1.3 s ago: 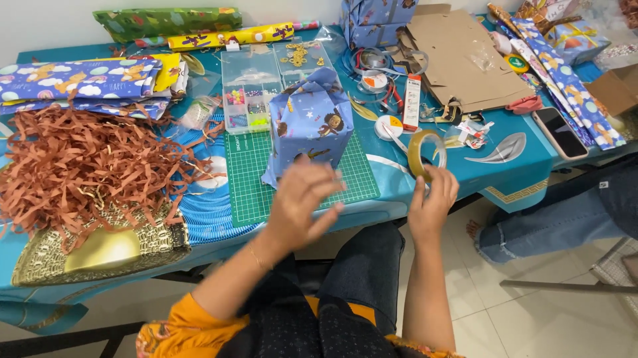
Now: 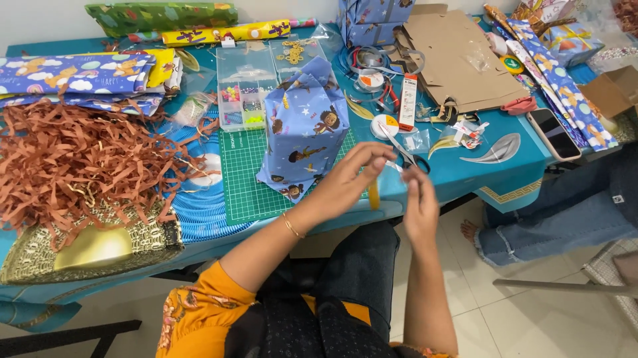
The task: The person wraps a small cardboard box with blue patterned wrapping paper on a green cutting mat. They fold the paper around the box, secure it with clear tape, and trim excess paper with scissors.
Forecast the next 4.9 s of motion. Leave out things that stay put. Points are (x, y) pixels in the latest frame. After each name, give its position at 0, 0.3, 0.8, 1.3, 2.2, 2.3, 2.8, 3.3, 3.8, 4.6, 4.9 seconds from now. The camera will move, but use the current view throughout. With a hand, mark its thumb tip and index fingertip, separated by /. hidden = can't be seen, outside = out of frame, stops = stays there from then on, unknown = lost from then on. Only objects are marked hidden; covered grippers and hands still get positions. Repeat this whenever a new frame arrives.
roll of clear yellowish tape: (374, 192) (381, 174) (373, 174) (365, 201) (369, 259) (370, 267) (364, 188) (366, 182) (365, 189) (373, 193) (386, 171)
black-handled scissors: (408, 156) (408, 158) (428, 146) (426, 152) (395, 143) (402, 149) (445, 202) (422, 179) (437, 167) (423, 145) (423, 145)
left hand: (384, 159)/(396, 157) (389, 153)/(395, 145) (382, 143)/(389, 142) (390, 155)/(387, 147) (435, 244)/(426, 225) (433, 233)/(427, 215) (385, 140)/(403, 140) (385, 125)/(404, 130) (384, 126)/(403, 117) (388, 160)/(400, 110) (382, 155)/(392, 108)
right hand: (414, 181)/(410, 168) (414, 169)/(418, 153) (428, 164)/(434, 143) (423, 163)/(441, 138) (395, 154)/(419, 113) (398, 158)/(424, 117) (440, 214)/(426, 182) (428, 194)/(411, 169) (434, 183)/(436, 165) (380, 184)/(375, 183) (383, 176)/(385, 174)

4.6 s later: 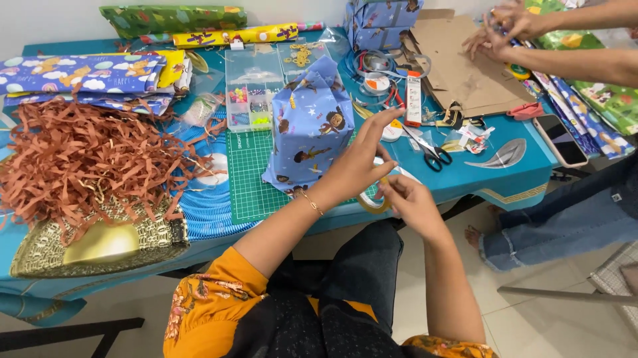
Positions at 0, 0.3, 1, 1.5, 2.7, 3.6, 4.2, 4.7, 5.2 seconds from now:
box wrapped in blue patterned paper: (310, 125) (310, 125) (310, 125) (310, 125) (311, 140) (309, 144) (312, 145) (312, 142) (293, 108)
roll of clear yellowish tape: (376, 194) (389, 172) (399, 160) stops
left hand: (391, 162)/(404, 112) (385, 157)/(396, 111) (384, 183)/(390, 148) (287, 105)/(272, 81) (323, 143)/(310, 104) (313, 139)/(315, 118) (313, 138)/(310, 130) (313, 141)/(292, 101) (266, 113)/(216, 82)
right hand: (383, 186)/(378, 185) (386, 178)/(388, 176) (419, 148)/(402, 147) (403, 133)/(404, 131) (351, 108)/(338, 74) (333, 124)/(333, 133) (335, 133)/(357, 138) (369, 126)/(385, 135) (337, 189)/(328, 193)

